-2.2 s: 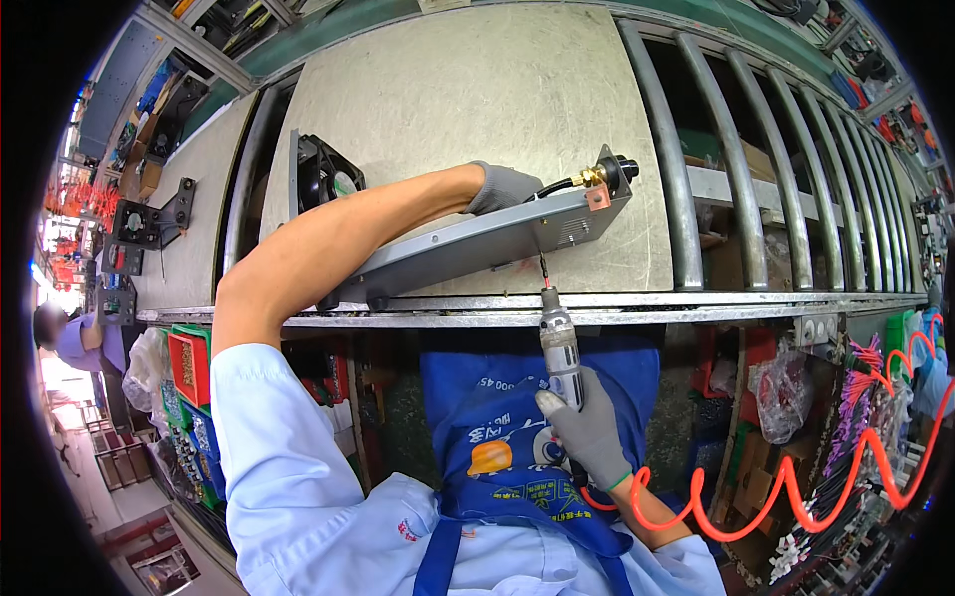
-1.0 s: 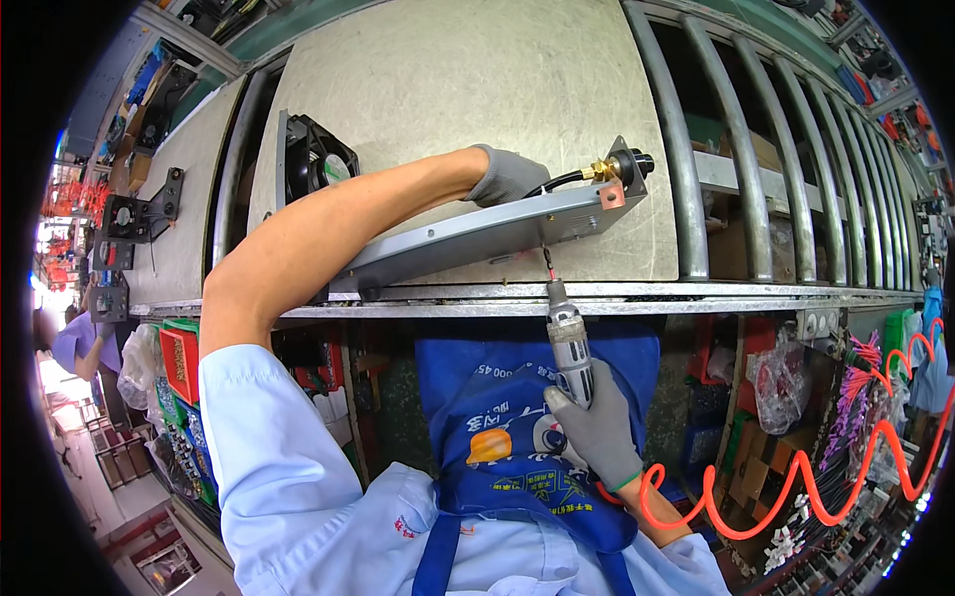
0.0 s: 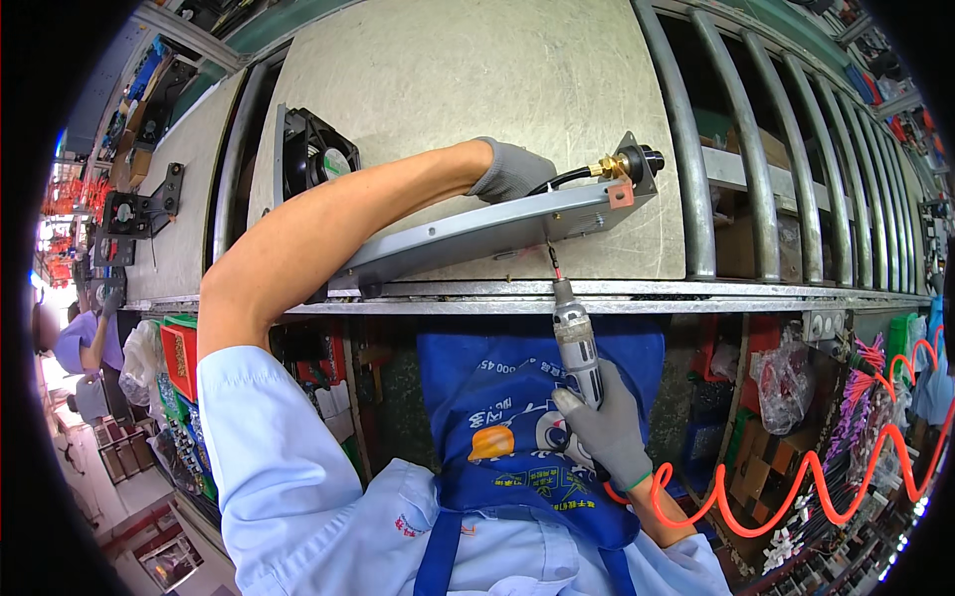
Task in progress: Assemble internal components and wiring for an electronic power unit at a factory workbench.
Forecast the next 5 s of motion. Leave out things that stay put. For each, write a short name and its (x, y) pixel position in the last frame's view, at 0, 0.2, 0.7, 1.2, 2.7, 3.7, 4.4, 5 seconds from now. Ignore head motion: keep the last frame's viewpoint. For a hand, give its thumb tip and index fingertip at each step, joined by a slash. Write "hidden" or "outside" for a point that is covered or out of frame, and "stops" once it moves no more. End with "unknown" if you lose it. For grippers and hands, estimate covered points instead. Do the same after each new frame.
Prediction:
grey metal chassis with fan: (472, 234) (474, 233) (473, 232) (473, 227) (443, 232) (443, 232) (442, 202) (441, 202)
silver pneumatic screwdriver: (576, 341) (575, 341) (563, 340) (565, 336) (553, 369) (494, 352) (468, 349) (459, 349)
left hand: (537, 225)/(531, 212) (540, 222)/(532, 210) (537, 230)/(532, 212) (544, 225)/(538, 208) (495, 271)/(506, 275) (367, 188)/(375, 184) (401, 210)/(394, 204) (419, 210)/(417, 209)
right hand: (559, 397)/(578, 369) (558, 395)/(575, 369) (545, 390)/(554, 377) (544, 384)/(556, 370) (550, 422)/(562, 389) (495, 404)/(502, 381) (468, 399)/(477, 376) (457, 398)/(466, 381)

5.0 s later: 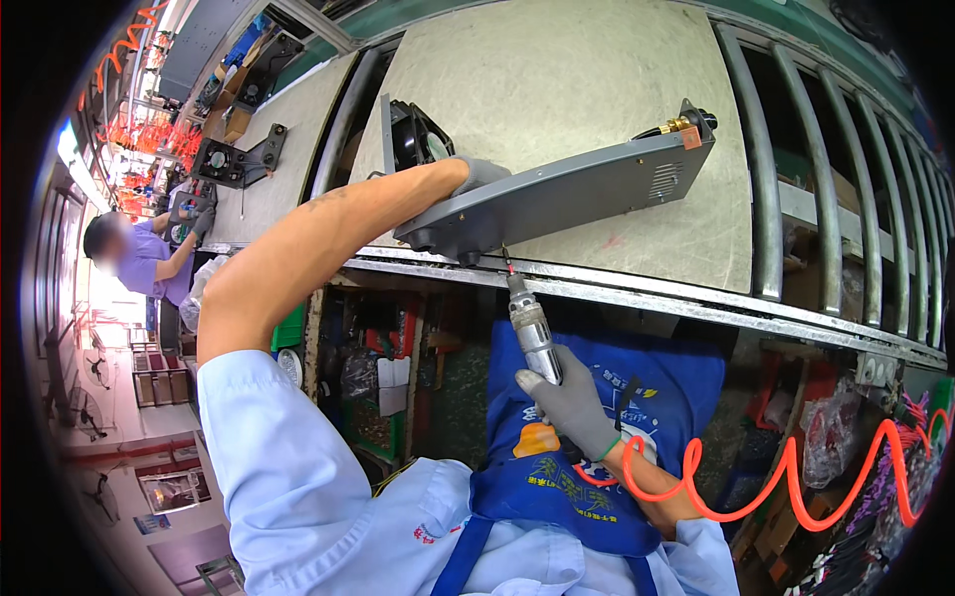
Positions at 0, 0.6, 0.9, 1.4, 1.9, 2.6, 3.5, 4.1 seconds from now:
grey metal chassis with fan: (537, 198) (535, 200) (535, 199) (533, 195) (526, 195) (521, 197) (522, 189) (516, 120)
silver pneumatic screwdriver: (533, 332) (530, 332) (525, 331) (524, 330) (521, 332) (521, 331) (577, 348) (831, 408)
left hand: (516, 203)/(513, 203) (507, 202)/(503, 204) (508, 200)/(502, 202) (506, 195)/(500, 196) (490, 199)/(483, 201) (486, 200)/(477, 201) (509, 134)/(499, 145) (503, 137)/(487, 126)
right hand: (521, 378)/(532, 366) (518, 376)/(526, 366) (513, 375)/(523, 365) (511, 374)/(520, 367) (511, 373)/(519, 365) (509, 371)/(518, 367) (575, 403)/(586, 374) (830, 407)/(837, 419)

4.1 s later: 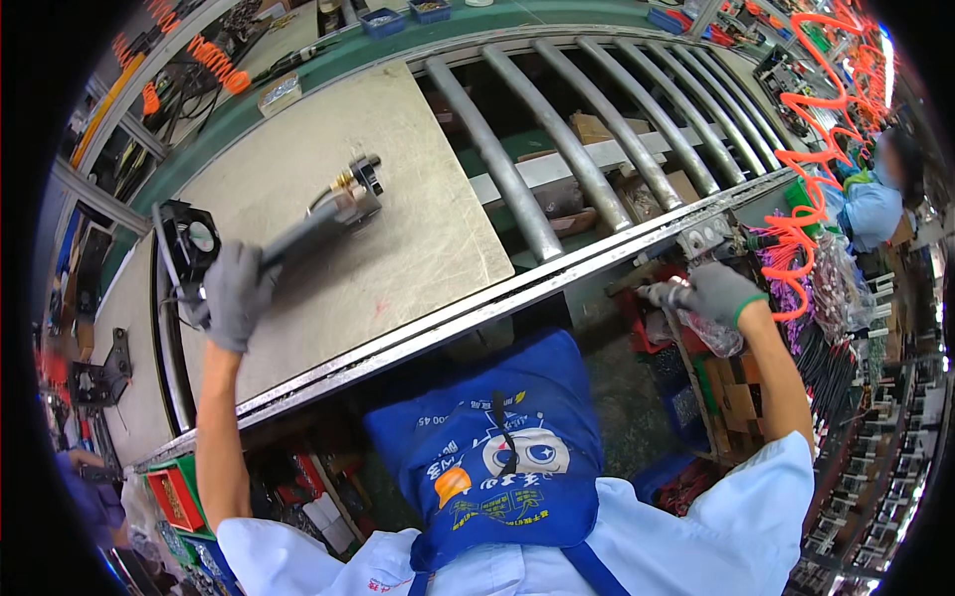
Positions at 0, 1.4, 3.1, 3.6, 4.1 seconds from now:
grey metal chassis with fan: (276, 250) (299, 289) (276, 328) stops
black power cable: hidden outside outside (145, 436) (267, 210)
left hand: (274, 269)/(258, 267) outside outside (179, 582)/(172, 577) (70, 374)/(70, 363)
right hand: (680, 296)/(698, 299) (417, 216)/(427, 183) (333, 574)/(286, 560) (369, 125)/(368, 182) (421, 128)/(421, 144)

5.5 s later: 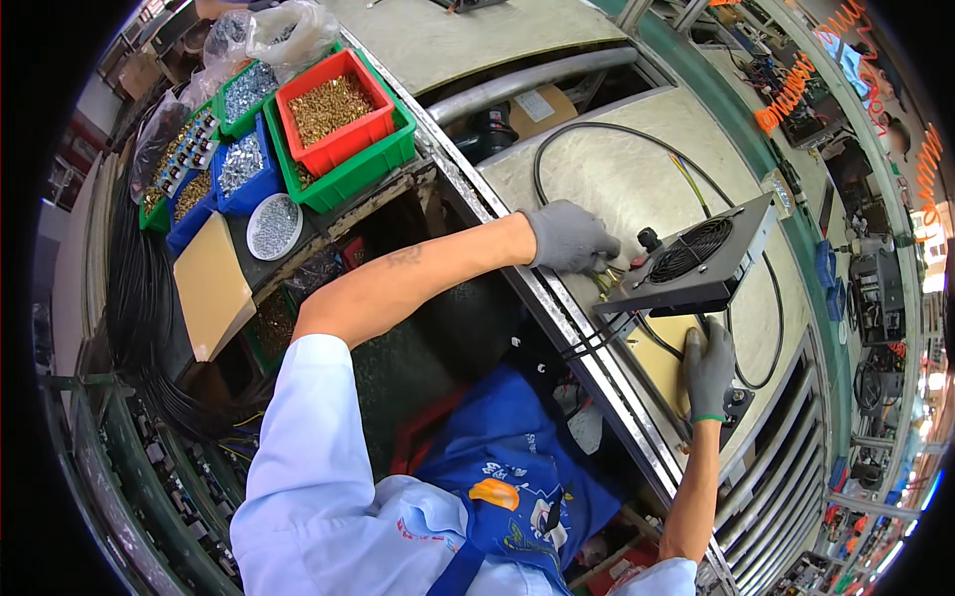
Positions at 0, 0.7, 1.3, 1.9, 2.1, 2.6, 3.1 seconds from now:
grey metal chassis with fan: (686, 305) (682, 308) (682, 308) (683, 308) (685, 310) (689, 330) (693, 347)
black power cable: (627, 131) (628, 116) (632, 117) (630, 116) (635, 118) (670, 132) (696, 151)
left hand: (595, 266)/(606, 254) (599, 221)/(600, 220) (607, 221)/(623, 219) (605, 222)/(633, 221) (598, 227)/(634, 228) (629, 230)/(652, 243) (647, 255)/(659, 254)

